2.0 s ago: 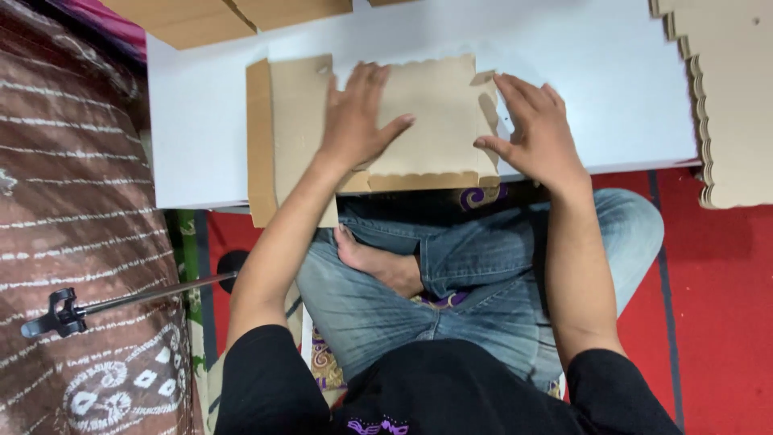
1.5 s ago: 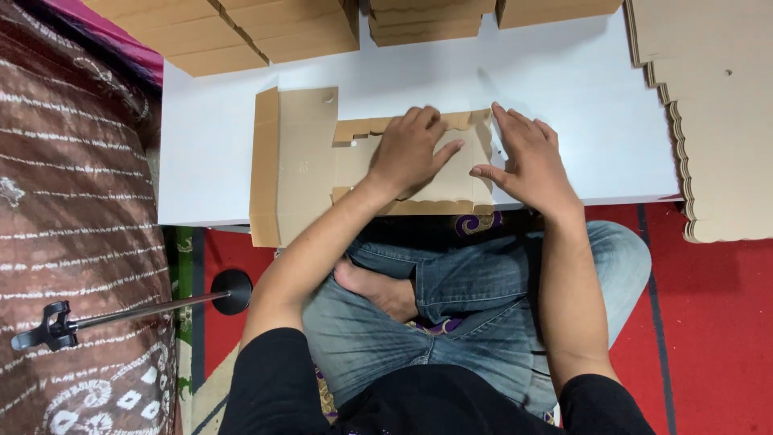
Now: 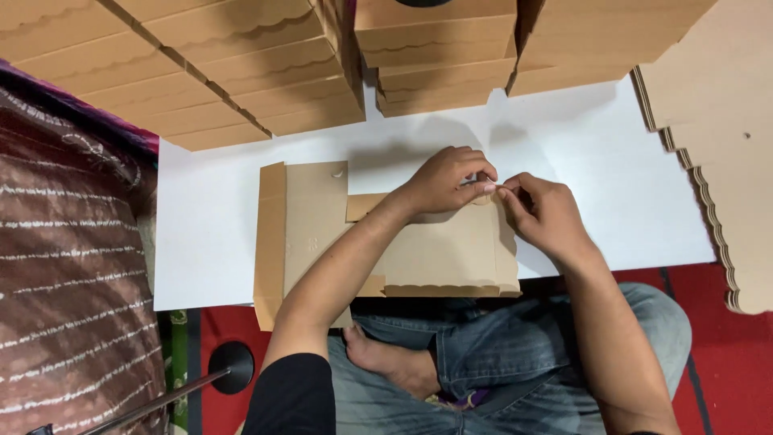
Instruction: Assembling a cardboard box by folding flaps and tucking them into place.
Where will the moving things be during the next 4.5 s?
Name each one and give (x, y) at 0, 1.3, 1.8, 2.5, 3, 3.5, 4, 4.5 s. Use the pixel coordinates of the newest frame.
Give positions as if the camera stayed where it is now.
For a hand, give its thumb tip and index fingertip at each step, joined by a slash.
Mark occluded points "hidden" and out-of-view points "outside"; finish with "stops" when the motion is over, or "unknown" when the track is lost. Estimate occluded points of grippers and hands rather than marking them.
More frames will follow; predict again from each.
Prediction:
left hand: (496, 188)/(491, 185) (489, 188)/(461, 189) (477, 187)/(461, 192) (483, 187)/(455, 191) (469, 191)/(451, 195) (477, 188)/(452, 190) stops
right hand: (505, 192)/(503, 195) (505, 182)/(505, 192) (504, 180)/(506, 190) (495, 189)/(493, 187) stops

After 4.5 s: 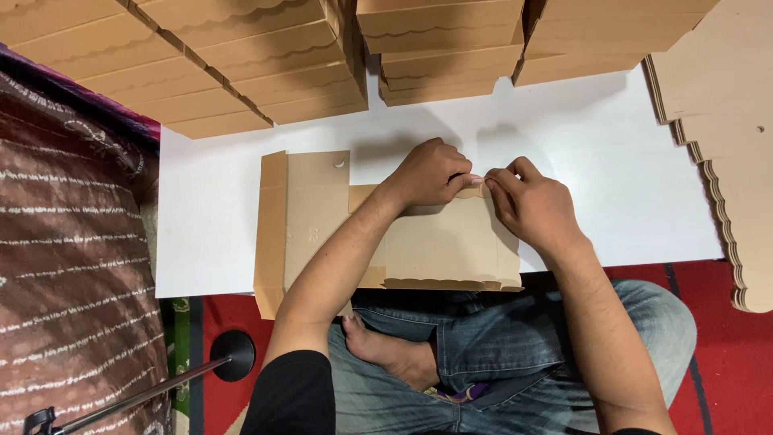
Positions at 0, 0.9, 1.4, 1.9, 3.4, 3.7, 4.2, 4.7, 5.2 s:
flat brown cardboard box blank: (391, 233) (392, 234) (393, 235) (394, 238) (387, 255) stops
left hand: (477, 179)/(452, 186) (474, 184)/(451, 186) (485, 182)/(455, 187) (483, 187)/(465, 187) (453, 230)/(409, 206) (467, 229)/(424, 200) (464, 228)/(445, 196) stops
right hand: (493, 185)/(491, 178) (497, 183)/(490, 178) (496, 186)/(492, 179) (495, 193)/(493, 189) (486, 221)/(482, 200) (486, 219)/(481, 197) (472, 228)/(464, 204) (464, 224)/(453, 199) (490, 228)/(487, 198)

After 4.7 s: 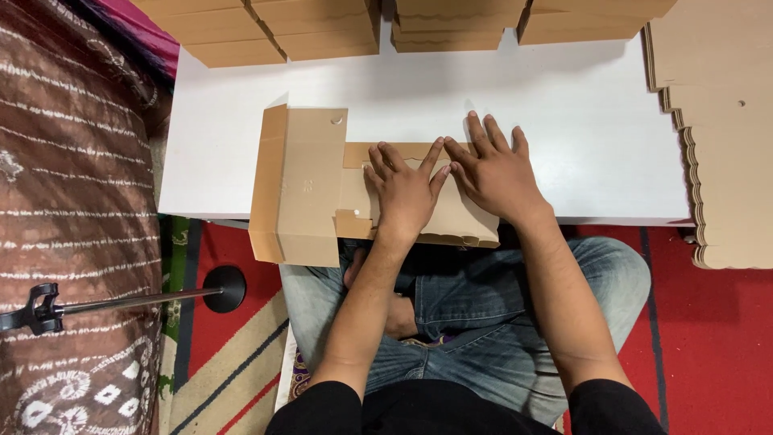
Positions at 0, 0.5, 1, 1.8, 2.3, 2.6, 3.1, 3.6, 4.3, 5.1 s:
left hand: (449, 169)/(440, 139) (448, 170)/(439, 141) (448, 170)/(436, 140) (442, 171)/(418, 142) (438, 169)/(402, 145) (438, 169)/(404, 145) (437, 167)/(404, 145) (438, 165)/(434, 141) (439, 167)/(432, 145) (439, 165)/(423, 143)
right hand: (451, 164)/(445, 142) (475, 169)/(476, 144) (486, 167)/(497, 152) (441, 171)/(437, 142) (473, 166)/(475, 150) (490, 163)/(494, 157) (453, 167)/(452, 142) (450, 165)/(440, 145) (451, 166)/(445, 144) (471, 172)/(473, 140)

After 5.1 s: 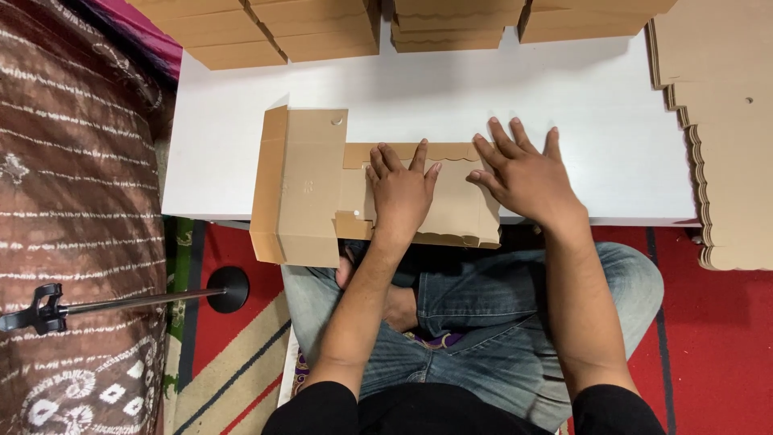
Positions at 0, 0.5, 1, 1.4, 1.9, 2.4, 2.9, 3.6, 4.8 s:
flat brown cardboard box blank: (377, 190) (376, 189) (414, 187) (463, 176) (473, 172) (474, 171) (474, 170) (472, 170) (479, 170)
left hand: (439, 165)/(423, 143) (439, 165)/(423, 144) (485, 161)/(463, 141) (523, 146)/(506, 118) (485, 152)/(485, 138) (455, 154)/(473, 103) (455, 150)/(448, 124) (455, 147)/(454, 126) (445, 141)/(443, 131)
right hand: (471, 172)/(473, 140) (489, 168)/(496, 143) (515, 155)/(525, 125) (539, 149)/(540, 115) (538, 144)/(540, 115) (520, 136)/(526, 124) (519, 136)/(526, 123) (479, 154)/(488, 129) (459, 163)/(456, 134)

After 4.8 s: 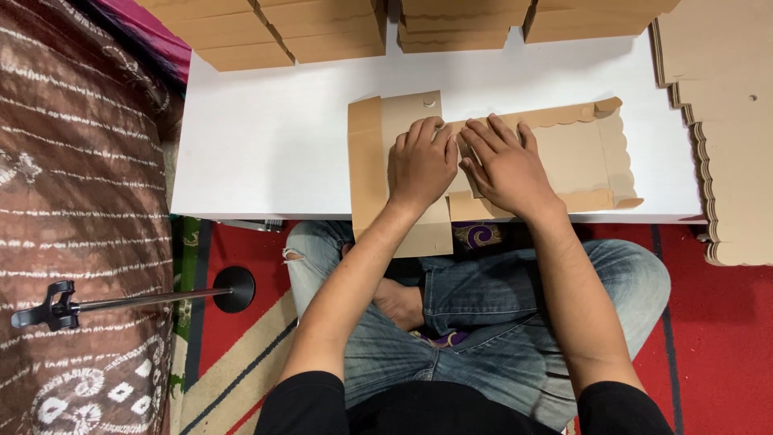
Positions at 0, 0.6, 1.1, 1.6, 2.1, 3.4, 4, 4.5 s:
right hand: (467, 161)/(463, 132) (467, 156)/(465, 120) (469, 157)/(467, 119) (469, 157)/(468, 123) (467, 157)/(461, 124) (480, 147)/(465, 114) stops

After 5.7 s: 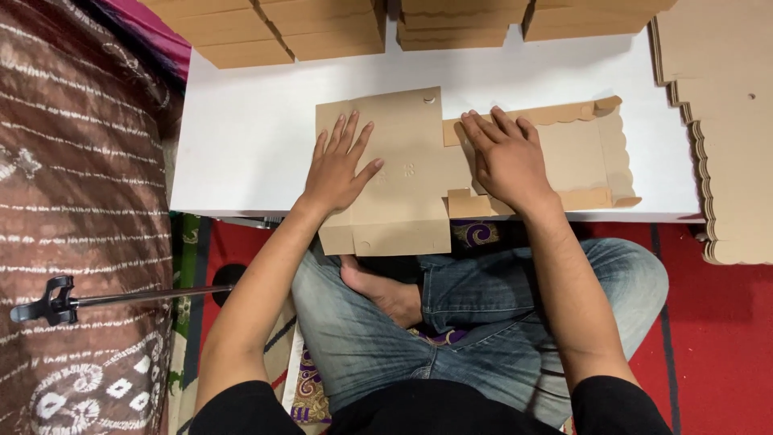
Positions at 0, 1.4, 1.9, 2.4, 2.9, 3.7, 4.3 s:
left hand: (382, 158)/(372, 126) (394, 150)/(393, 143) (455, 154)/(443, 124) (446, 152)/(427, 125) (397, 157)/(364, 134) (404, 161)/(372, 135) (461, 151)/(447, 121)

